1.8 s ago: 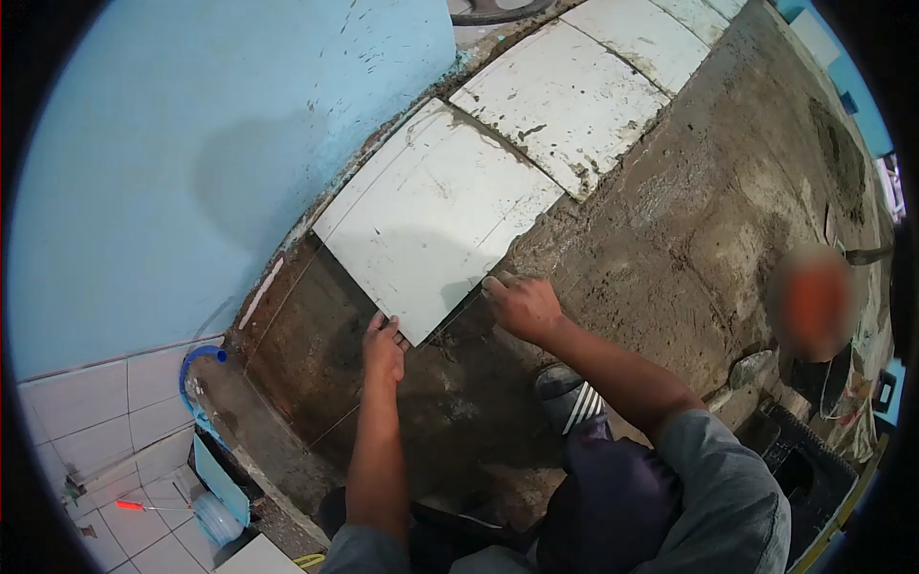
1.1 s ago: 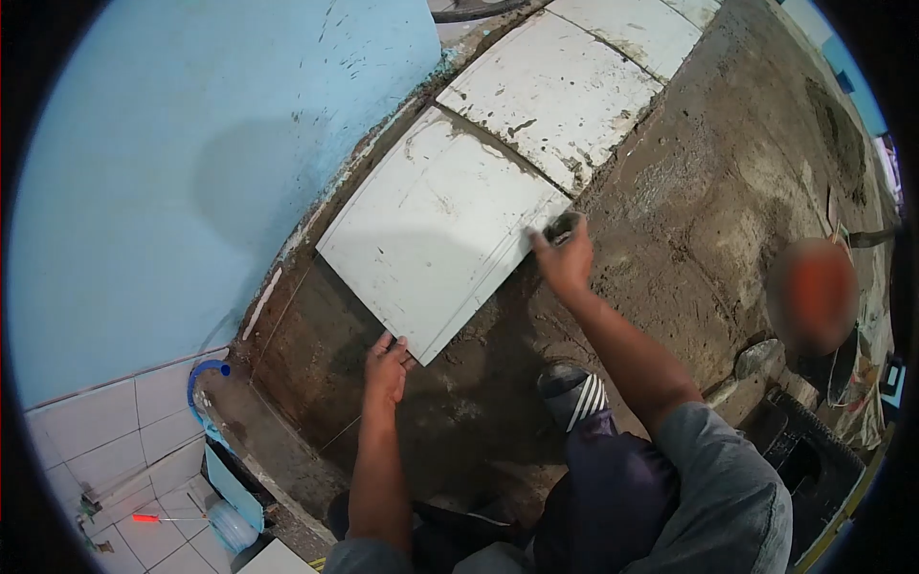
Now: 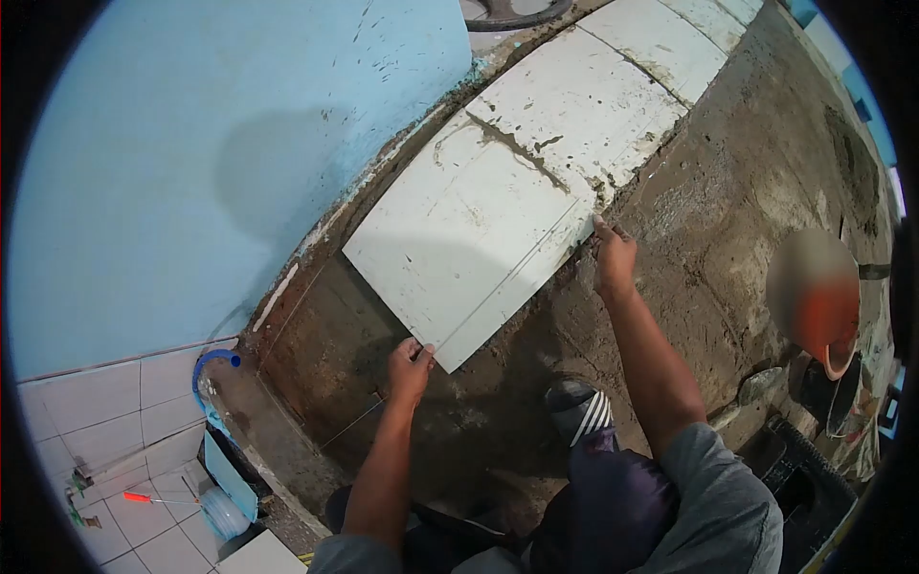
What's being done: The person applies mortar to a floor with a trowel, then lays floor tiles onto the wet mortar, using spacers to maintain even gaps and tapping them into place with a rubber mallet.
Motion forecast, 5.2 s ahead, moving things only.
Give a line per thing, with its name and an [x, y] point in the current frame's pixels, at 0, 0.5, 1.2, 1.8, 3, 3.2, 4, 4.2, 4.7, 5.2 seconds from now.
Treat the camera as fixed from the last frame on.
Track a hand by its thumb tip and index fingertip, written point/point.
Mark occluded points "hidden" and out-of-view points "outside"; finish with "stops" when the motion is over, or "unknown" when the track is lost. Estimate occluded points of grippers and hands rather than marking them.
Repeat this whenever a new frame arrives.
rubber mallet with grey wrapped head: hidden hidden hidden hidden hidden hidden [733, 477] [733, 477] [715, 483] [719, 462]
left hand: [430, 345]/[427, 342] [432, 341]/[429, 338] [415, 330]/[406, 332] [397, 292]/[374, 293] [405, 298]/[391, 305] [405, 298]/[388, 305] [402, 297]/[378, 309] [401, 293]/[377, 302] [448, 315]/[440, 310] [438, 358]/[418, 341]
right hand: [597, 219]/[593, 225] [596, 211]/[595, 220] [592, 219]/[596, 232] [588, 222]/[595, 240] [505, 223]/[509, 183] [504, 221]/[507, 181] [554, 278]/[558, 255] [639, 364]/[648, 343] [694, 485]/[708, 494] [701, 463]/[708, 466]

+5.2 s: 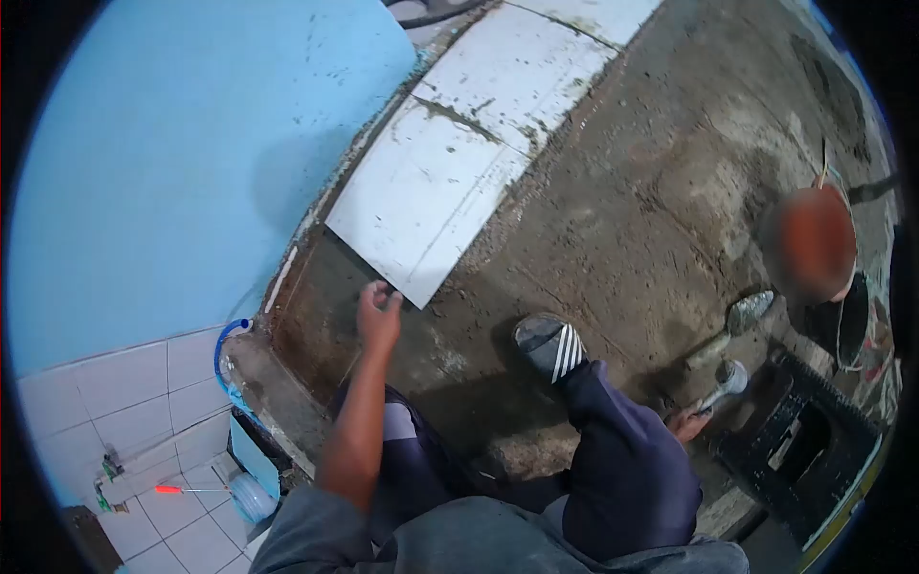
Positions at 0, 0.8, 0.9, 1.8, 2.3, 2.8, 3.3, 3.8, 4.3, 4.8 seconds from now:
rubber mallet with grey wrapped head: [714, 396] [450, 161] [443, 158] [412, 144] [500, 182] [508, 186] [522, 179] [525, 187] [488, 166] [462, 150]
left hand: [401, 296]/[386, 284] [432, 327]/[409, 313] [428, 327]/[407, 313] [435, 319]/[424, 306] [433, 316]/[423, 306] [427, 312]/[426, 305] [418, 310]/[424, 306] stops
right hand: [697, 400]/[707, 404] [479, 171]/[480, 155] [471, 169]/[472, 153] [440, 159]/[442, 148] [525, 213]/[525, 186] [532, 214]/[533, 198] [541, 198]/[541, 193] [540, 207]/[543, 201] [504, 181]/[511, 189] [482, 159]/[489, 178]

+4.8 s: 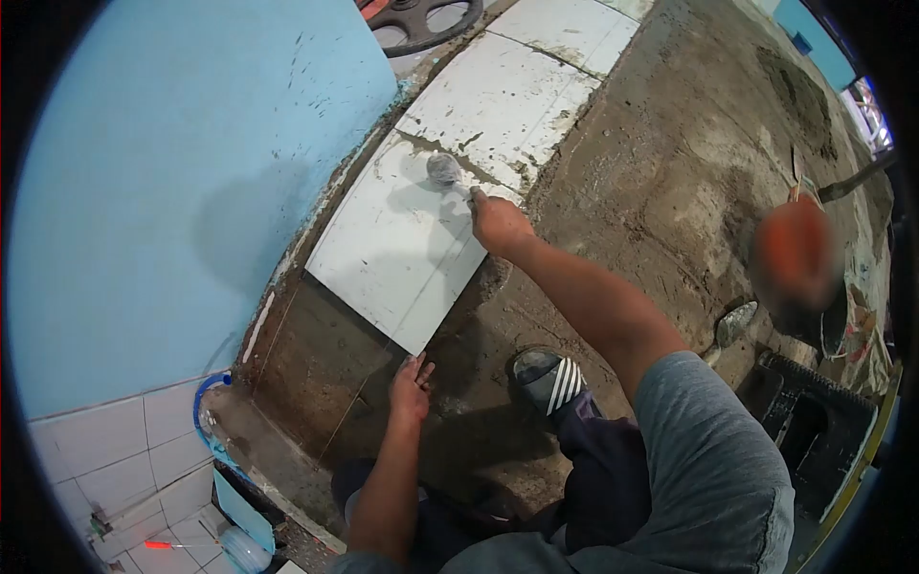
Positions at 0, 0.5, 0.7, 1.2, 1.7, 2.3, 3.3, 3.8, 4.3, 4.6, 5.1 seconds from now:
rubber mallet with grey wrapped head: [464, 191] [462, 191] [522, 218] [525, 262] [536, 253] [471, 192] [317, 293] [311, 299] [330, 299] [472, 239] [513, 231]
left hand: [411, 359]/[414, 353] [414, 363]/[414, 354] [418, 365]/[420, 359] [415, 362]/[419, 355] [415, 364]/[415, 355] [417, 362]/[415, 356] [415, 349]/[399, 344] [412, 349]/[395, 342] [415, 347]/[396, 339] [416, 349]/[392, 342] [416, 348]/[390, 344]
right hand: [479, 199]/[483, 218] [474, 203]/[478, 201] [527, 232]/[529, 221] [527, 259]/[518, 269] [531, 253]/[519, 261] [479, 213]/[479, 192] [323, 307]/[323, 303] [317, 311]/[318, 304] [351, 311]/[349, 307] [499, 271]/[476, 239] [539, 259]/[523, 227]

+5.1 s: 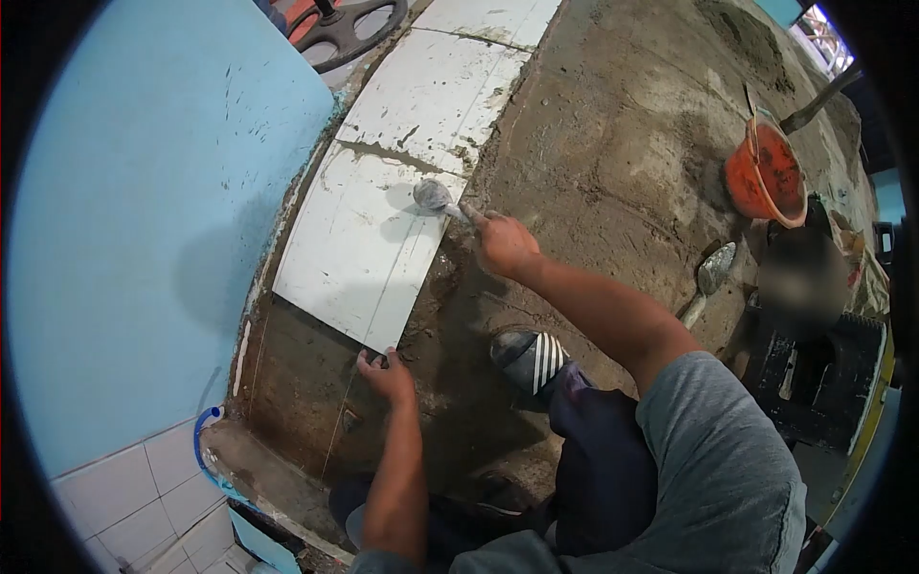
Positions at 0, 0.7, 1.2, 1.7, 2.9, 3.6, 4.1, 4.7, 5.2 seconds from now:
rubber mallet with grey wrapped head: [458, 214] [458, 212] [440, 205] [386, 236] [648, 274] [648, 289] stops
left hand: [389, 349]/[363, 350] [390, 349]/[359, 344] [391, 347]/[359, 346] [391, 348]/[354, 350] [302, 348]/[302, 368] [472, 501]/[432, 482] outside outside outside
right hand: [490, 237]/[469, 208] [484, 236]/[469, 205] [462, 232]/[445, 202] [415, 253]/[397, 227] [636, 292]/[645, 291] [677, 354]/[681, 314] unknown

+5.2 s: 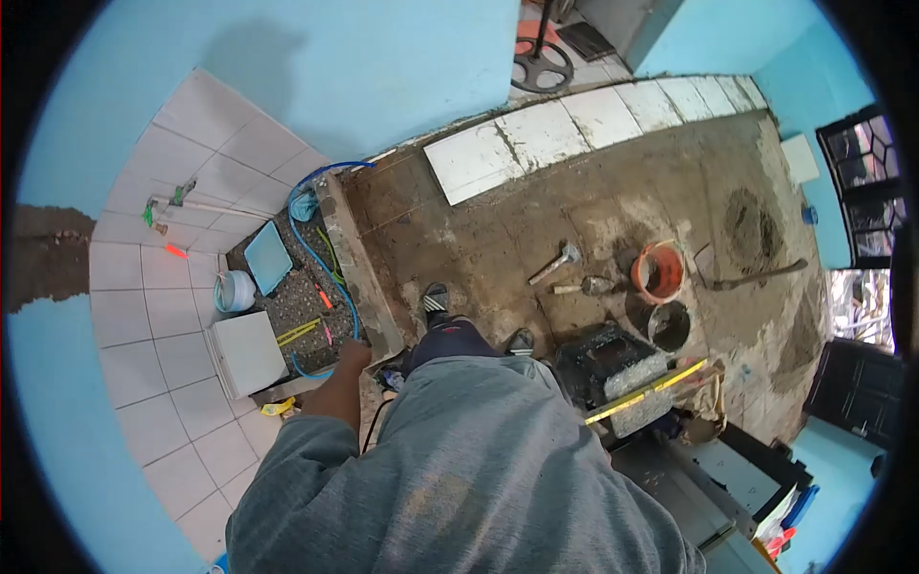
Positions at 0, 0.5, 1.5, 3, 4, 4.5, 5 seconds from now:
left hand: [366, 346]/[366, 346] [414, 342]/[411, 339] [376, 272]/[371, 259] [435, 165]/[477, 188] [395, 174]/[427, 199] [296, 296]/[296, 294] [388, 208]/[396, 194]
right hand: [582, 439]/[586, 437] [613, 436]/[618, 434] [589, 331]/[589, 333] [406, 195]/[442, 161] [474, 235]/[497, 217] [515, 465]/[517, 467] [553, 376]/[562, 386]

